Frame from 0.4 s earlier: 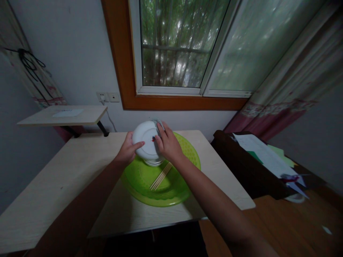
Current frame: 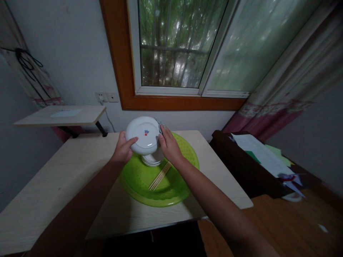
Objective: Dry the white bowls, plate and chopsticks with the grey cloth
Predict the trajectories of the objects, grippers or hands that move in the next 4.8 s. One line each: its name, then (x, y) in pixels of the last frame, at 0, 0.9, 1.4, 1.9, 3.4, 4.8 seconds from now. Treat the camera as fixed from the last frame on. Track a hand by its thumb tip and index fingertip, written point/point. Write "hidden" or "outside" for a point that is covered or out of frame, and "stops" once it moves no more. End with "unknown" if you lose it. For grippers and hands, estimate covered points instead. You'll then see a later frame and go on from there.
white plate: (143, 135) (147, 143) (146, 136) (150, 139) (146, 135) (147, 138)
grey cloth: (161, 128) (154, 127) (165, 130) (165, 129) (165, 130) (154, 120)
left hand: (139, 137)/(130, 133) (145, 144)/(138, 136) (141, 139)/(133, 133) (144, 140)/(139, 132) (141, 137)/(133, 132) (146, 140)/(138, 133)
right hand: (160, 136)/(159, 125) (154, 138)/(151, 126) (159, 135)/(163, 123) (162, 135)/(164, 122) (159, 133)/(163, 124) (154, 134)/(152, 123)

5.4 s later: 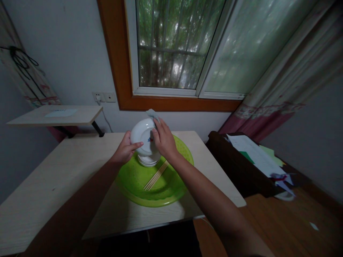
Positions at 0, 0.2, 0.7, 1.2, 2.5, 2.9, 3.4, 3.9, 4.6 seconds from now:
grey cloth: (154, 118) (150, 123) (162, 130) (152, 121) (148, 132) (152, 132) (149, 126) (148, 136) (143, 136)
left hand: (143, 143)/(136, 136) (143, 144)/(136, 136) (142, 142)/(135, 135) (142, 142)/(137, 135) (134, 135)/(134, 132) (132, 134)/(132, 132) (134, 135)/(134, 133) (132, 134)/(133, 132) (130, 135)/(131, 131)
right hand: (153, 130)/(152, 120) (142, 135)/(138, 124) (162, 135)/(162, 125) (151, 132)/(149, 121) (141, 153)/(138, 138) (151, 150)/(149, 139) (143, 145)/(142, 132) (148, 154)/(143, 143) (141, 155)/(137, 144)

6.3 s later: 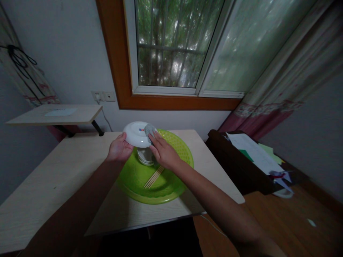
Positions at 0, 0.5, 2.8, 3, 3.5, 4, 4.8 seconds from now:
white plate: (139, 134) (142, 135) (147, 156) (146, 158) hidden hidden (141, 156)
grey cloth: (151, 131) (158, 133) (157, 136) (152, 136) (161, 137) (146, 137) (148, 137)
left hand: (126, 133)/(127, 126) (126, 135)/(128, 128) (143, 166)/(138, 156) (144, 167)/(137, 158) unknown
right hand: (149, 148)/(147, 134) (159, 138)/(157, 129) (160, 147)/(156, 136) (155, 150)/(151, 138) (161, 148)/(159, 136) (147, 151)/(144, 137) (146, 154)/(143, 139)

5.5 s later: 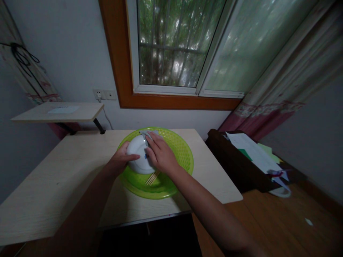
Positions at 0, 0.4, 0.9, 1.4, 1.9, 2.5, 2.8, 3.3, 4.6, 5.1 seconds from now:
white plate: (143, 153) (138, 144) (144, 154) (141, 149) (138, 144) (142, 143) (141, 139) stops
grey cloth: (149, 134) (154, 134) (151, 133) (149, 133) (145, 131) (142, 131) (148, 134) (152, 129) (151, 129) (147, 130)
left hand: (140, 156)/(137, 144) (133, 146)/(129, 140) (139, 154)/(139, 143) unknown
right hand: (148, 150)/(144, 136) (156, 144)/(154, 133) (153, 146)/(150, 134) (152, 149)/(147, 139) (141, 151)/(139, 140) (141, 149)/(137, 138) (149, 145)/(144, 140) (148, 138)/(147, 133) (147, 143)/(146, 134) (145, 145)/(142, 135)

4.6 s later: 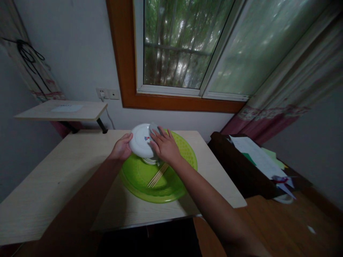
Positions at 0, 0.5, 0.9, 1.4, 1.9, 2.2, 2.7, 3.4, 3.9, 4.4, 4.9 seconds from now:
white plate: (145, 141) (145, 141) (145, 141) (144, 139) (141, 136) (137, 132) (137, 131) (141, 132) (150, 137) stops
grey cloth: (154, 130) (150, 131) (144, 140) (155, 132) (143, 139) (149, 131) (149, 130) (156, 129) (166, 128) stops
left hand: (134, 134)/(138, 133) (135, 135)/(137, 133) (134, 135)/(137, 133) (132, 134)/(135, 131) (127, 133)/(133, 127) (124, 132)/(126, 125) (127, 132)/(127, 125) (130, 134)/(131, 128) (137, 138)/(136, 133) (143, 141)/(138, 134) (144, 144)/(136, 136)
right hand: (150, 144)/(149, 135) (147, 146)/(145, 136) (148, 151)/(142, 148) (155, 142)/(151, 138) (145, 158)/(137, 147) (148, 149)/(145, 135) (148, 147)/(145, 135) (153, 141)/(156, 125) (160, 135)/(167, 123) (161, 135)/(166, 123) (163, 135)/(167, 121)

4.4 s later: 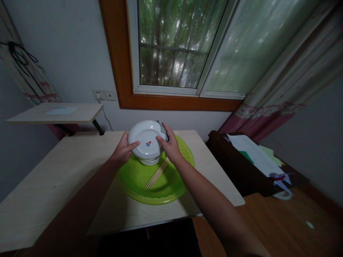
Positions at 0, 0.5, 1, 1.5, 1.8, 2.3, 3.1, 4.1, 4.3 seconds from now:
white plate: (147, 139) (146, 138) (147, 138) (147, 141) (147, 138) (147, 139) (142, 132) (149, 147) (148, 145)
grey cloth: (163, 130) (162, 128) (161, 126) (153, 129) (160, 127) (155, 123) (162, 131) (167, 136) (162, 130)
left hand: (140, 142)/(135, 135) (141, 145)/(133, 137) (144, 147)/(134, 141) (144, 148)/(137, 142) (143, 146)/(135, 140) (144, 147)/(135, 140) (133, 137)/(126, 134) (142, 145)/(139, 138) (141, 143)/(136, 137)
right hand: (157, 136)/(163, 123) (159, 136)/(163, 121) (158, 139)/(159, 122) (146, 148)/(140, 134) (159, 137)/(159, 123) (152, 142)/(152, 126) (157, 136)/(161, 124) (162, 133)/(160, 129) (163, 132)/(160, 127)

